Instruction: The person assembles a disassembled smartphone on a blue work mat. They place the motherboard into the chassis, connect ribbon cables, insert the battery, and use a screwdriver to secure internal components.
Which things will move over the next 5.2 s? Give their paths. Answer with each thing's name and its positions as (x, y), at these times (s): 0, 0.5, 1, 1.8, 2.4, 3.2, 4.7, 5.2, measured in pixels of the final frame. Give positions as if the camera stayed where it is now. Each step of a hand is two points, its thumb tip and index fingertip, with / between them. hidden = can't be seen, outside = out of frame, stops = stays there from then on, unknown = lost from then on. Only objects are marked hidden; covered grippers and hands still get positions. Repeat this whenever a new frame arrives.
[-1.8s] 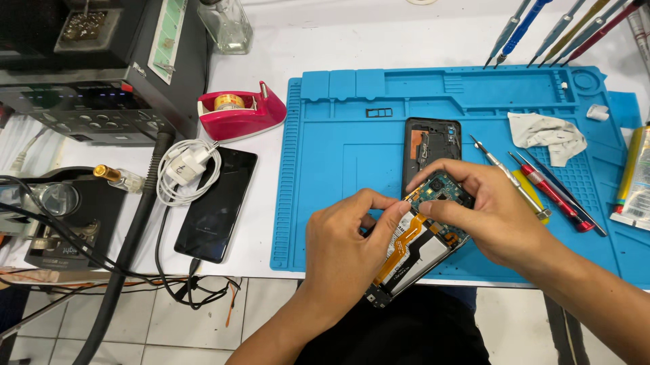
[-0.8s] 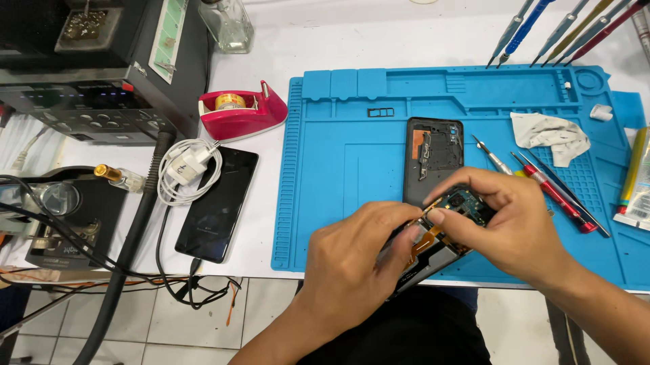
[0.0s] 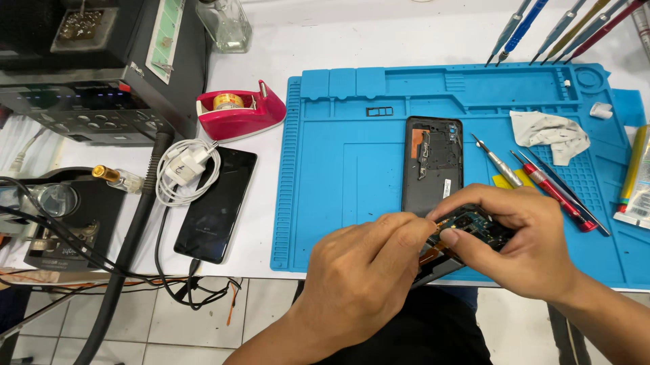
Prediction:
opened smartphone chassis with battery: (437, 251) (438, 249) (444, 243) (454, 234) (458, 237) (461, 245) (430, 229) (441, 230)
left hand: (411, 231)/(431, 228) (413, 230)/(431, 228) (417, 229)/(440, 221) (434, 229)/(442, 232) (426, 229)/(442, 233) (427, 235)/(441, 242) (417, 236)/(410, 229) (391, 227)/(412, 231)
right hand: (443, 229)/(435, 220) (444, 226)/(439, 220) (449, 221)/(449, 213) (452, 225)/(455, 214) (448, 233)/(450, 220) (441, 242)/(447, 230) (455, 229)/(447, 210) (476, 239)/(461, 219)

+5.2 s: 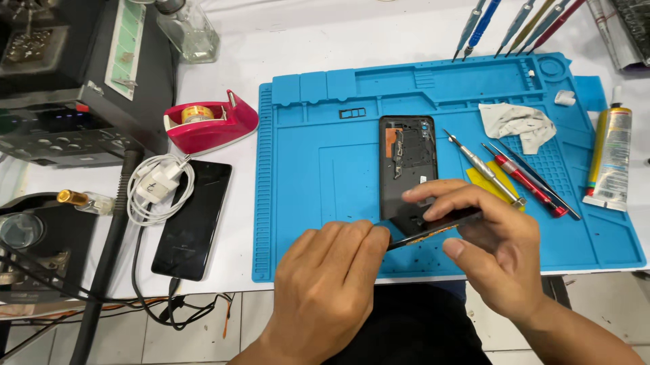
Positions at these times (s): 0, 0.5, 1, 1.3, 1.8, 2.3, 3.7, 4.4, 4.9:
opened smartphone chassis with battery: (408, 232) (414, 233) (413, 236) (414, 237) (415, 231) (413, 230) (416, 311) (418, 316) (424, 309)
left hand: (358, 234)/(380, 236) (381, 236)/(389, 238) (380, 238)/(389, 242) (385, 241)/(391, 242) (382, 244)/(392, 241) (369, 247)/(394, 239) (410, 258)/(405, 270) (404, 267)/(395, 281) (404, 269)/(404, 276)
right hand: (444, 238)/(429, 218) (445, 235)/(434, 223) (435, 239)/(435, 225) (438, 239)/(438, 226) (432, 241)/(444, 220) (433, 242)/(444, 213) (418, 282)/(429, 284) (412, 289)/(422, 290) (422, 281)/(428, 284)

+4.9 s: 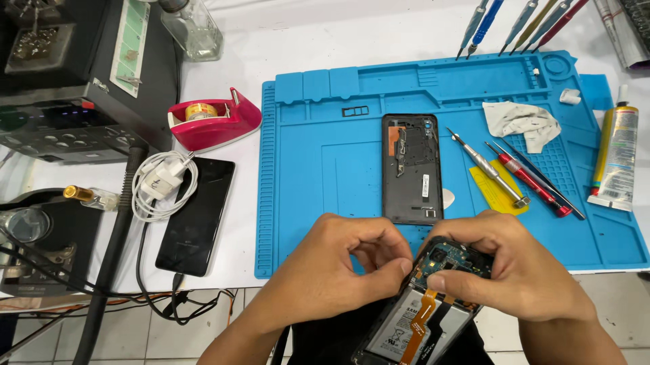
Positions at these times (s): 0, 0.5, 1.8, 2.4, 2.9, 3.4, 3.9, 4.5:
opened smartphone chassis with battery: (427, 306) (424, 309) (340, 212) (339, 218) (340, 217) (341, 217) (341, 220) (345, 214)
wide black plastic motherboard cover: (417, 144) (417, 144) (417, 144) (417, 144) (417, 144) (417, 144) (417, 150) (456, 111)
narrow black bracket with silver traces: (401, 151) (401, 151) (401, 151) (408, 155) (499, 176) (478, 223) (487, 231) (487, 231)
left hand: (407, 265)/(407, 272) (404, 275)/(396, 277) (340, 210)/(334, 192) (341, 215)/(333, 201) (341, 214)/(333, 203) (343, 216)/(334, 203) (344, 217)/(334, 206) (346, 212)/(333, 187)
right hand: (425, 278)/(431, 282) (416, 281)/(426, 286) (425, 155)/(406, 124) (433, 155)/(426, 154) (511, 180)/(521, 179) (477, 226)/(469, 206) (429, 173)/(407, 124) (465, 109)/(449, 96)

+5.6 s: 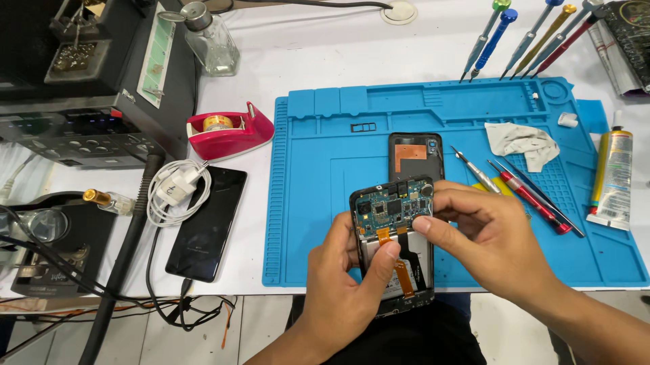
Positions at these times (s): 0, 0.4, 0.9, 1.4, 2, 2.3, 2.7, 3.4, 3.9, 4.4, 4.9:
opened smartphone chassis with battery: (394, 246) (398, 254) (397, 255) (405, 259) (410, 260) (409, 259) (402, 259) (403, 269) (399, 267) (403, 268) (411, 265)
wide black plastic motherboard cover: hidden hidden (483, 197) (436, 213) (416, 217) (415, 216) (405, 217) (406, 229) (403, 229) (406, 229) (412, 232)
left hand: (395, 244)/(387, 217) (397, 254)/(387, 228) (396, 241)/(388, 216) (402, 242)/(397, 218) (409, 246)/(407, 223) (388, 227)/(402, 230) (376, 226)/(389, 233) (388, 234)/(399, 228) (388, 230)/(395, 227) (374, 234)/(384, 259) (377, 237)/(357, 271)
right hand: (416, 220)/(413, 229) (430, 231)/(420, 229) (507, 202)/(517, 179) (460, 220)/(467, 197) (440, 218)/(438, 202) (432, 219)/(436, 190) (456, 207)/(439, 187) (461, 226)/(434, 244) (440, 230)/(434, 246) (439, 242)/(433, 246) (446, 242)/(429, 225)

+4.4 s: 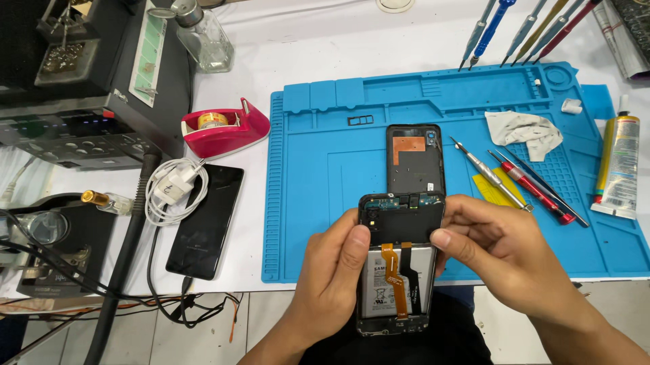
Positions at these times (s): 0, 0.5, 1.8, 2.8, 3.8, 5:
opened smartphone chassis with battery: (398, 264) (407, 260) (406, 279) (411, 287) (407, 279) (405, 285)
wide black plastic motherboard cover: (400, 224) (407, 226) (401, 236) (405, 267) (401, 247) (402, 247)
left hand: (367, 230)/(379, 254) (371, 233)/(352, 267) (391, 239)/(401, 223) (395, 270)/(390, 274) (397, 253)/(398, 247) (395, 249)/(389, 252)
right hand: (435, 236)/(430, 240) (442, 237)/(425, 219) (474, 222)/(420, 226) (446, 262)/(438, 258) (415, 243)/(424, 253) (427, 258)/(450, 277)

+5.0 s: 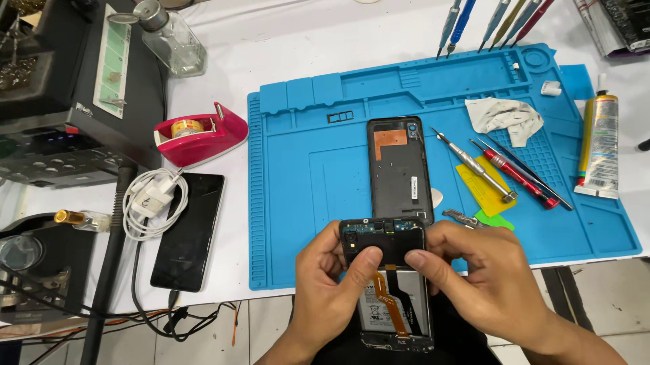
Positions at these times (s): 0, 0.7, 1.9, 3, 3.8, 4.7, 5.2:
opened smartphone chassis with battery: (389, 284) (368, 263) (388, 290) (395, 290) (395, 289) (382, 288) (388, 281)
wide black plastic motherboard cover: (384, 245) (355, 221) (390, 250) (400, 259) (400, 261) (387, 252) (386, 239)
narrow black bracket with silver traces: (464, 219) (464, 219) (428, 231) (395, 239) (399, 238) (387, 229) (386, 216)
left hand: (376, 248)/(371, 251) (344, 231)/(351, 212) (385, 248)/(390, 242) (397, 262)/(397, 257) (386, 250)/(396, 255) (355, 232)/(343, 271) (374, 245)/(385, 232)
right hand: (409, 255)/(434, 272) (496, 217)/(492, 200) (440, 238)/(436, 226) (416, 240)/(410, 238) (407, 244)/(416, 237) (435, 221)/(412, 242) (421, 213)/(414, 239)

